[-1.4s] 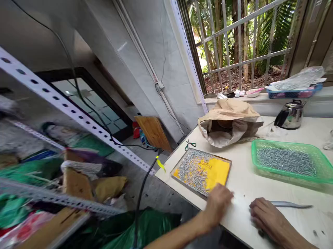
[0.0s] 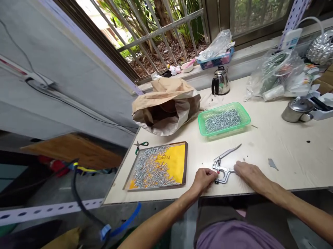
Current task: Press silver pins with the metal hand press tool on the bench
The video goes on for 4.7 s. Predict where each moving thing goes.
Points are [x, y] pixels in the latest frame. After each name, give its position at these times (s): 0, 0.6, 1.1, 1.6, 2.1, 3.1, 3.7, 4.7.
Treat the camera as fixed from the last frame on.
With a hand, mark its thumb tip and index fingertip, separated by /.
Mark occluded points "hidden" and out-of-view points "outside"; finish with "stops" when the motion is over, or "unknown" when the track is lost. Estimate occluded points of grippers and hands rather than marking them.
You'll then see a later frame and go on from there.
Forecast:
metal hand press tool: [225, 170] [226, 171] [225, 173] [228, 172] [233, 165] [227, 158] [220, 171] [225, 172]
silver pin: [217, 172] [218, 176] [217, 179] hidden hidden hidden hidden hidden
left hand: [218, 173]/[215, 179] [221, 177]/[214, 182] [220, 180]/[216, 185] [225, 175]/[223, 168] [234, 167]/[231, 166] [223, 189]/[225, 182] [161, 153]/[163, 156] [216, 173]/[214, 175]
right hand: [241, 171]/[238, 176] [237, 176]/[232, 164] [240, 178]/[230, 153] [238, 175]/[234, 161] [238, 162]/[237, 167] [212, 174]/[214, 179] [224, 128]/[220, 124] [242, 173]/[239, 179]

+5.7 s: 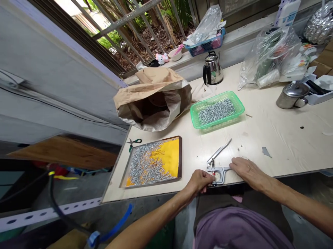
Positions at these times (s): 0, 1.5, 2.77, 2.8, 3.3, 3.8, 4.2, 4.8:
metal hand press tool: [222, 168] [230, 163] [210, 170] [210, 170] [211, 168] [216, 168] [217, 168] [218, 171]
silver pin: hidden hidden hidden hidden hidden [203, 168] [209, 171] [210, 177]
left hand: [219, 177]/[210, 183] [232, 165]/[230, 164] [154, 159]/[157, 161] [152, 158]/[155, 160] [155, 159]/[159, 162] [201, 169]/[201, 171] [211, 171]/[207, 177] [214, 177]/[208, 182]
right hand: [236, 170]/[231, 172] [230, 164]/[233, 165] [201, 149]/[199, 155] [200, 143]/[198, 148] [224, 161]/[222, 161] [232, 166]/[231, 173] [235, 168]/[232, 174] [233, 174]/[222, 149]

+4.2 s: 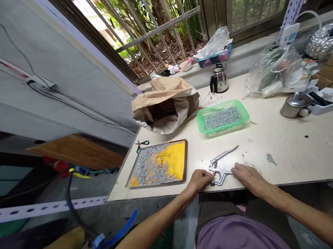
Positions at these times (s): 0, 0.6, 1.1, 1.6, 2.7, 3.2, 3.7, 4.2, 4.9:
metal hand press tool: [222, 172] [223, 175] [222, 174] [229, 171] [221, 170] [218, 162] [217, 169] [219, 170] [220, 172]
silver pin: hidden hidden hidden hidden hidden hidden hidden [210, 172] [212, 179]
left hand: [216, 175]/[212, 181] [218, 181]/[213, 185] [218, 181]/[214, 185] [229, 179]/[226, 164] [248, 194]/[242, 174] [181, 170]/[183, 171] [169, 166]/[171, 169] [210, 172]/[210, 174] [217, 180]/[210, 185]
right hand: [240, 173]/[237, 179] [237, 179]/[227, 153] [238, 180]/[228, 155] [237, 177]/[232, 161] [233, 150]/[234, 152] [207, 173]/[210, 177] [222, 133]/[221, 135] [231, 171]/[231, 176] [230, 174]/[228, 171]

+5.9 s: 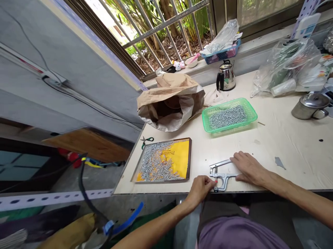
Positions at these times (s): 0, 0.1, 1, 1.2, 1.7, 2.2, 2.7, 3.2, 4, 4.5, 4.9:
metal hand press tool: [224, 174] [223, 175] [236, 168] [238, 167] [222, 166] [221, 161] [217, 161] [216, 170] [223, 169] [226, 170] [225, 172]
silver pin: hidden hidden hidden hidden hidden hidden hidden [207, 165] [216, 173] [218, 176] [218, 179]
left hand: [216, 181]/[212, 188] [219, 179]/[216, 178] [234, 172]/[234, 169] [235, 171]/[236, 167] [239, 176]/[244, 175] [172, 166]/[176, 166] [171, 162]/[173, 165] [205, 167]/[208, 167] [219, 172]/[216, 175] [219, 176]/[217, 181] [221, 179]/[218, 184]
right hand: [237, 178]/[232, 164] [236, 177]/[232, 164] [242, 169]/[239, 172] [241, 170]/[237, 166] [235, 149]/[234, 152] [214, 167]/[214, 174] [210, 168]/[210, 175] [228, 162]/[228, 161] [239, 170]/[236, 173] [240, 171]/[236, 175] [241, 173]/[234, 175]

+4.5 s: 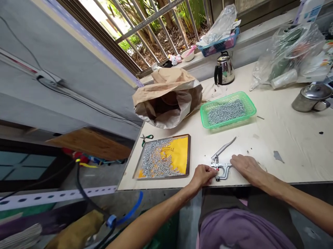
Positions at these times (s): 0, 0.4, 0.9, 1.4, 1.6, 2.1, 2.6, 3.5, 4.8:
metal hand press tool: [224, 165] [224, 166] [225, 170] [224, 169] [224, 170] [235, 167] [235, 164] [222, 164] [227, 171]
silver pin: [217, 171] [217, 173] [218, 177] [218, 177] [218, 176] hidden hidden hidden hidden
left hand: [218, 170]/[216, 175] [220, 173]/[217, 178] [224, 177]/[217, 183] [222, 176]/[217, 182] [219, 174]/[217, 177] [235, 172]/[235, 157] [238, 170]/[238, 160] [169, 163]/[172, 163] [217, 174]/[216, 179]
right hand: [238, 165]/[234, 169] [240, 167]/[233, 169] [236, 172]/[223, 148] [236, 169]/[231, 155] [236, 168]/[232, 158] [244, 171]/[238, 158] [243, 168]/[241, 159] [211, 170]/[213, 176] [241, 173]/[239, 178]

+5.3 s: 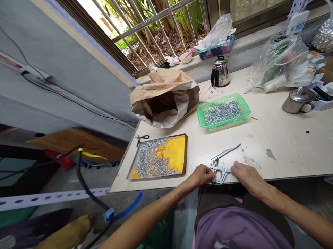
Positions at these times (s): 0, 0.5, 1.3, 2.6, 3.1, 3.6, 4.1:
metal hand press tool: [223, 170] [223, 170] [231, 168] [222, 155] [218, 158] [221, 158] [216, 159]
right hand: [237, 173]/[233, 175] [234, 174]/[226, 150] [236, 173]/[232, 159] [213, 165]/[215, 168] [210, 165]/[209, 171] [208, 169]/[209, 173] [209, 168]/[206, 169]

